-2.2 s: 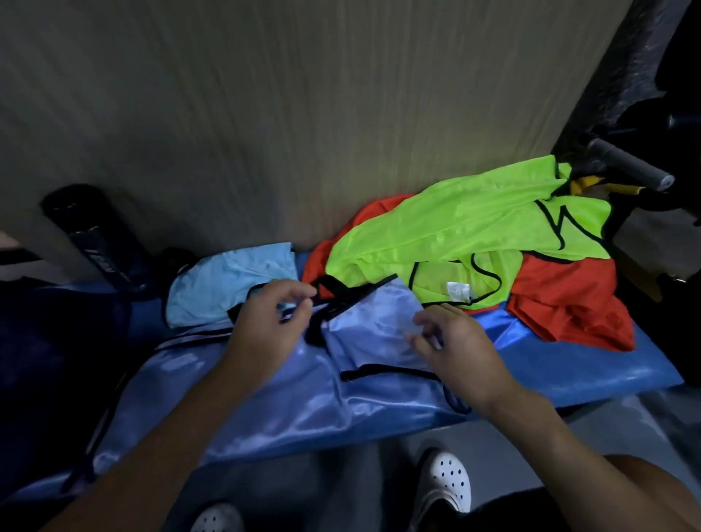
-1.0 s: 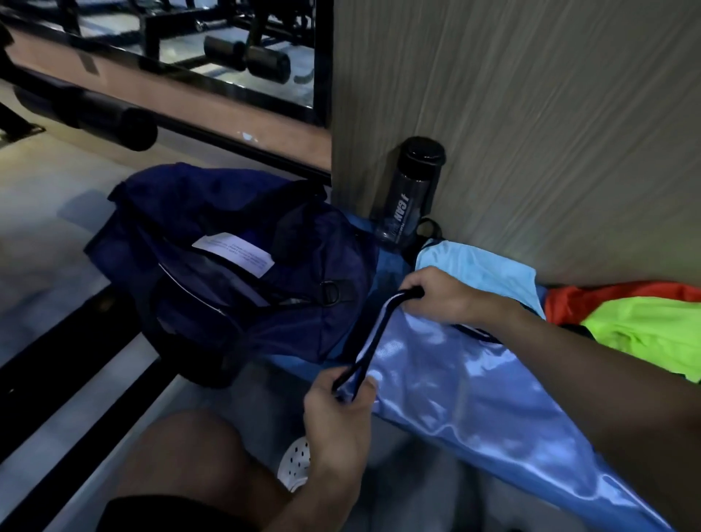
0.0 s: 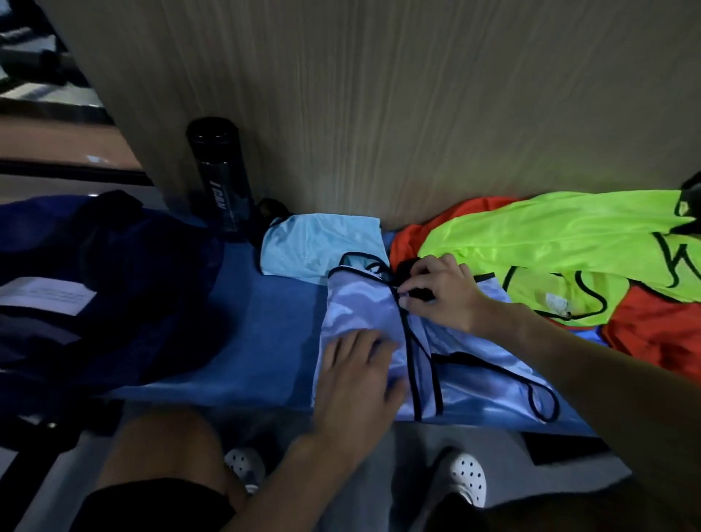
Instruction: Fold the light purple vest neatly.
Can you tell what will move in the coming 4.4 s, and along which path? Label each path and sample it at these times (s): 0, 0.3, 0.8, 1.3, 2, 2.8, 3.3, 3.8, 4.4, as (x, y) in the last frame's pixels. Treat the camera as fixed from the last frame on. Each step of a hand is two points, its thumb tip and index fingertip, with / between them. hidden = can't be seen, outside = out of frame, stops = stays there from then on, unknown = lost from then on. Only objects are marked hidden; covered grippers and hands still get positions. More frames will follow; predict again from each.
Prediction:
light purple vest: (411, 351) (414, 351) (423, 360) (414, 349) (402, 319) (385, 355) (419, 365) (400, 366) (395, 373)
left hand: (400, 377)/(396, 350) (414, 387)/(402, 358) (486, 324)/(502, 295) (484, 298)/(488, 299) (380, 273)/(398, 279) (377, 323)/(375, 289) (415, 323)/(411, 286) (395, 343)/(392, 302) (374, 361)/(370, 312)
right hand: (400, 299)/(396, 289) (408, 311)/(412, 290) (530, 350)/(533, 361) (514, 364)/(528, 380) (429, 372)/(417, 354) (432, 380)/(458, 352) (464, 334)/(472, 303) (424, 364)/(439, 338) (428, 358)/(471, 311)

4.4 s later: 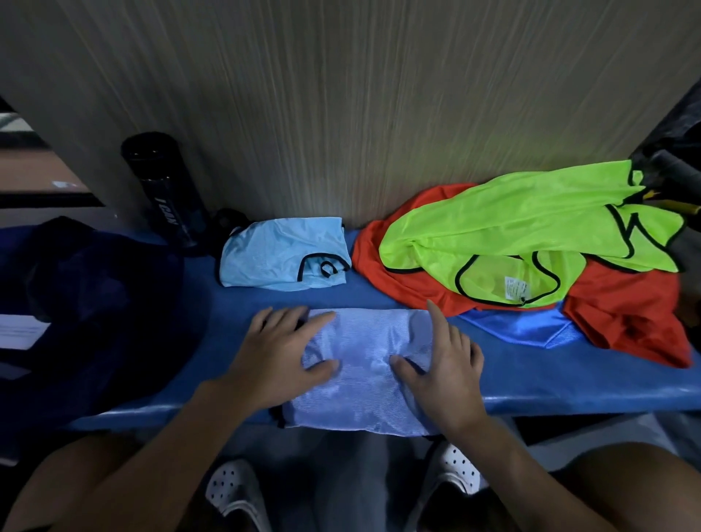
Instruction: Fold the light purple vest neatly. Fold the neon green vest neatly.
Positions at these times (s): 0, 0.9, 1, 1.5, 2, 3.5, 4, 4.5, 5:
light purple vest: (364, 371) (330, 352) (313, 319) (269, 231) (264, 232) (275, 257) stops
neon green vest: (526, 230) (526, 230) (526, 230) (526, 230) (526, 230) (500, 230) (411, 400) (370, 423) (408, 441)
left hand: (335, 362)/(331, 312) (303, 338)/(329, 297) (290, 310)/(314, 268) (262, 224)/(266, 213) (279, 254)/(265, 222) (439, 153)/(447, 151) (542, 86)/(515, 140) (459, 100)/(431, 152) (463, 304)/(454, 260)
right hand: (390, 353)/(430, 301) (394, 332)/(406, 271) (380, 307)/(397, 243) (311, 233)/(328, 199) (289, 256)/(299, 229) (605, 156)/(604, 162) (619, 255)/(611, 250) (454, 408)/(508, 449) (572, 219)/(570, 266)

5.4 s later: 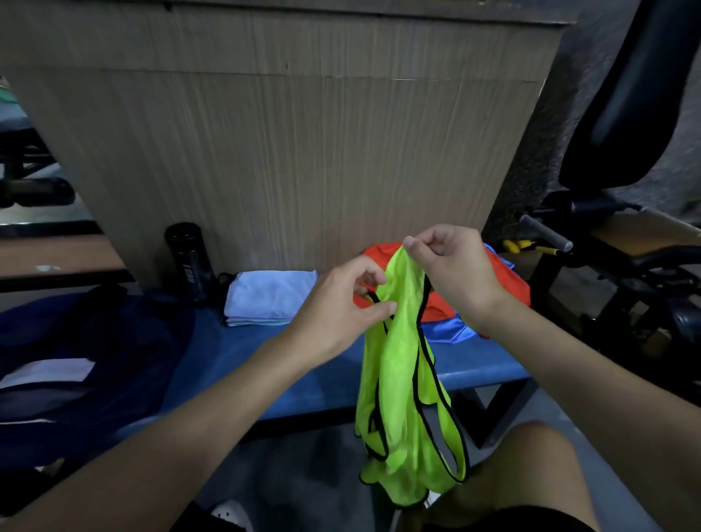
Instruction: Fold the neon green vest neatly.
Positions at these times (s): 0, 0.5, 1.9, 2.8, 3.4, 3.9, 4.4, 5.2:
neon green vest: (403, 378) (387, 371) (356, 370) (347, 376) (355, 371) (352, 374) (349, 372) (357, 358)
left hand: (394, 307)/(382, 290) (366, 223)/(382, 222) (355, 218)/(349, 231) (345, 243)/(343, 241) (344, 251)/(327, 265) (337, 252)/(296, 274) (323, 245)/(330, 257) (359, 219)/(358, 231)
right hand: (403, 237)/(410, 255) (389, 289)/(393, 266) (384, 267)/(390, 272) (371, 274)/(374, 242) (393, 243)/(386, 256) (377, 255)/(384, 268) (380, 249)/(375, 258) (373, 268)/(368, 267)

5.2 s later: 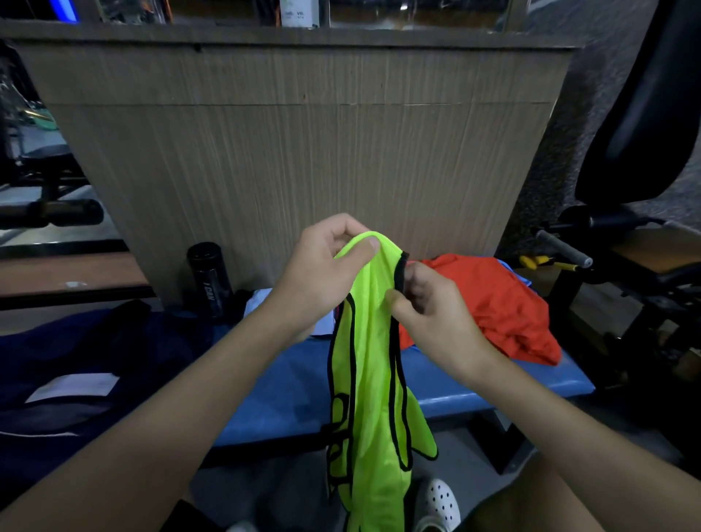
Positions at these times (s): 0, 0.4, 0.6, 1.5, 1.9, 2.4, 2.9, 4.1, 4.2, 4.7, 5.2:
neon green vest: (372, 378) (372, 388) (376, 390) (400, 407) (366, 378) (379, 401) (400, 401) (361, 399) (365, 400) (377, 398) (367, 402)
left hand: (373, 243)/(373, 254) (406, 275)/(403, 256) (389, 254)/(388, 259) (388, 320)/(387, 317) (344, 290)/(348, 278) (416, 334)/(398, 325) (418, 331)/(409, 332) (393, 289)/(390, 296) (392, 288)/(390, 295) (389, 245)/(365, 254) (378, 251)/(356, 271)
right hand: (388, 290)/(382, 288) (385, 281)/(389, 308) (378, 290)/(390, 311) (387, 322)/(393, 335) (407, 305)/(410, 323) (408, 263)/(418, 284) (423, 255)/(438, 278) (392, 298)/(383, 304) (394, 297)/(394, 303) (376, 300)/(390, 296) (372, 290)/(381, 284)

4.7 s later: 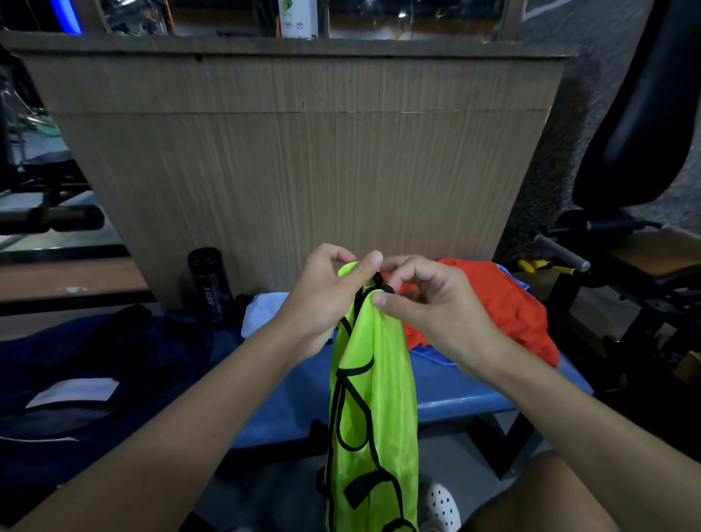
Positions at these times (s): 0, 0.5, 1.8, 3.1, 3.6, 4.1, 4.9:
neon green vest: (375, 400) (365, 404) (394, 377) (416, 378) (414, 381) (402, 387) (401, 387)
left hand: (386, 250)/(363, 258) (376, 256)/(354, 276) (353, 261)/(378, 259) (383, 286)/(389, 274) (418, 299)/(406, 266) (394, 285)/(399, 274) (366, 288)/(355, 261)
right hand: (374, 303)/(388, 299) (369, 294)/(378, 288) (412, 262)/(422, 264) (433, 236)/(441, 260) (428, 246)/(426, 261) (419, 291)/(413, 297) (419, 288)/(426, 265)

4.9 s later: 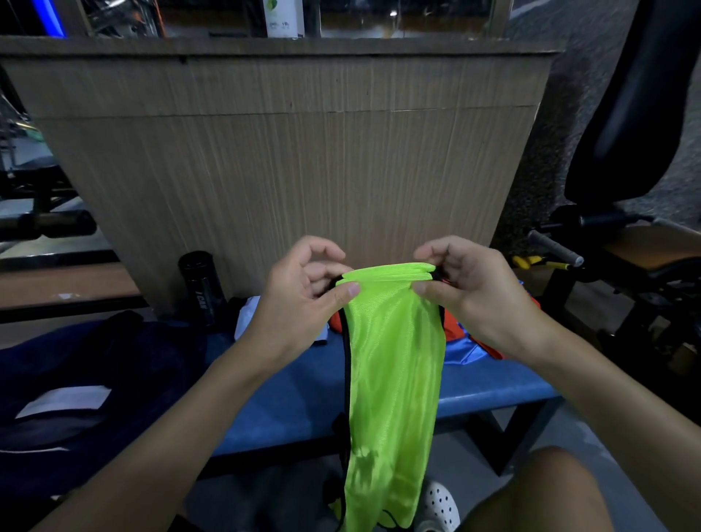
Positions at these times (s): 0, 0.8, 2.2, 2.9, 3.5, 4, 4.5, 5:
neon green vest: (391, 389) (392, 392) (386, 390) (384, 371) (333, 325) (418, 331) (426, 350) (397, 351)
left hand: (355, 289)/(343, 263) (374, 284)/(355, 251) (384, 290)/(377, 269) (362, 323)/(353, 354) (334, 258)/(309, 272) (429, 278)/(412, 285) (435, 296)/(421, 300) (378, 302)/(374, 309)
right hand: (408, 288)/(414, 265) (410, 272)/(413, 276) (387, 271)/(389, 277) (414, 227)/(435, 245) (464, 228)/(469, 250) (514, 254)/(516, 265) (482, 292)/(512, 283) (434, 295)/(450, 281)

